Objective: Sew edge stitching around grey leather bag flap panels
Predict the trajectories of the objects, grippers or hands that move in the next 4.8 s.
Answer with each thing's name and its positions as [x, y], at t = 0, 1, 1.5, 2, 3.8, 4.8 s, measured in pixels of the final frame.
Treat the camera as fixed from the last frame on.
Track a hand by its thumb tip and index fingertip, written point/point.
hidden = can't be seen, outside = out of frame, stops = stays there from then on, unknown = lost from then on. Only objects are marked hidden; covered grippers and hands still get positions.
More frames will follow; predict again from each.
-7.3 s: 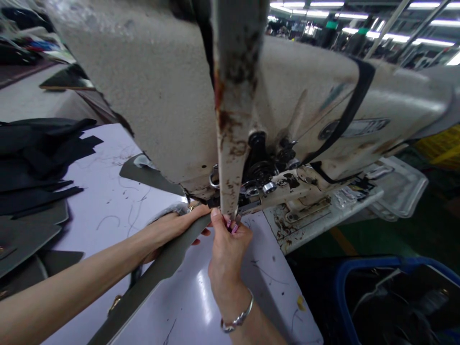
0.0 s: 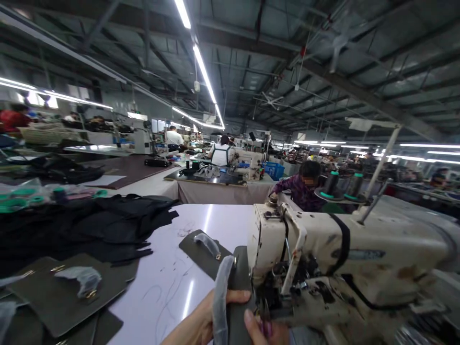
grey leather flap panel with wrapped handle: [237, 297] [243, 327] [243, 322] [244, 322] [242, 325] [240, 315]
pink thread snips: hidden [278, 329] [277, 324] [274, 324] hidden [293, 322]
left hand: [249, 294]/[253, 298] [256, 298]/[251, 288] [256, 292]/[250, 286] [253, 293]/[248, 287] [257, 305]/[243, 291] [257, 303]/[248, 298]

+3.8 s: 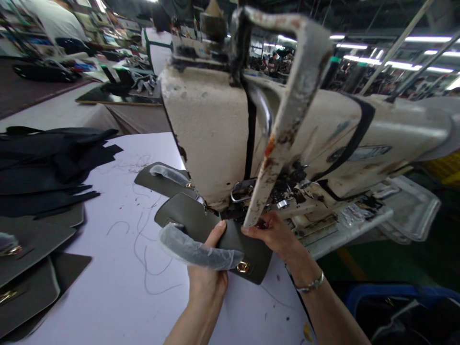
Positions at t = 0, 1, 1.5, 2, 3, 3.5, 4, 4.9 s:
grey leather flap panel with wrapped handle: [212, 240] [209, 233] [209, 229] [210, 224] [199, 213] [195, 210] [189, 204] [163, 205]
pink thread snips: hidden [264, 226] [257, 231] [257, 238] [247, 248] [243, 240] [232, 240] [239, 239]

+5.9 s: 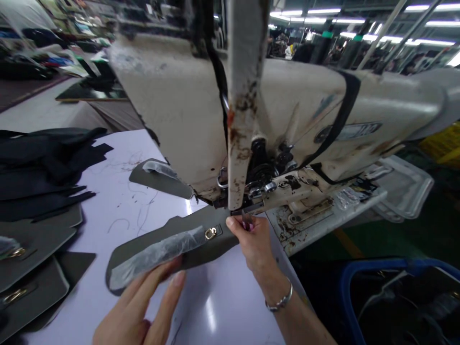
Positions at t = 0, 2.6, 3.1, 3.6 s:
grey leather flap panel with wrapped handle: [176, 247] hidden [146, 246] [176, 275]
pink thread snips: [247, 224] hidden [232, 226] [236, 226]

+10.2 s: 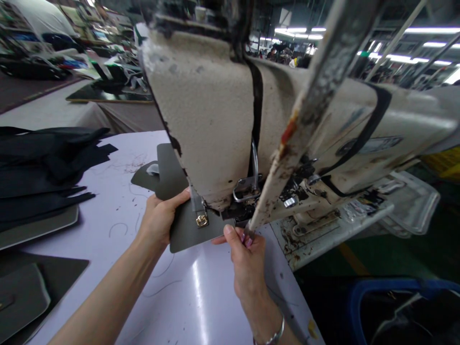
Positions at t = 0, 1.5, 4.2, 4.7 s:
grey leather flap panel with wrapped handle: [147, 174] [147, 174] [184, 192] [173, 191]
grey leather flap panel with wrapped handle: [188, 203] [179, 200] [173, 275] [173, 275]
pink thread snips: [247, 238] [236, 237] [199, 243] [198, 223]
left hand: [195, 189]/[191, 185] [187, 189]/[182, 183] [199, 194]/[204, 191] [179, 201]/[186, 190]
right hand: [227, 224]/[216, 245] [221, 220]/[216, 239] [206, 219]/[178, 232] [208, 210]/[194, 210]

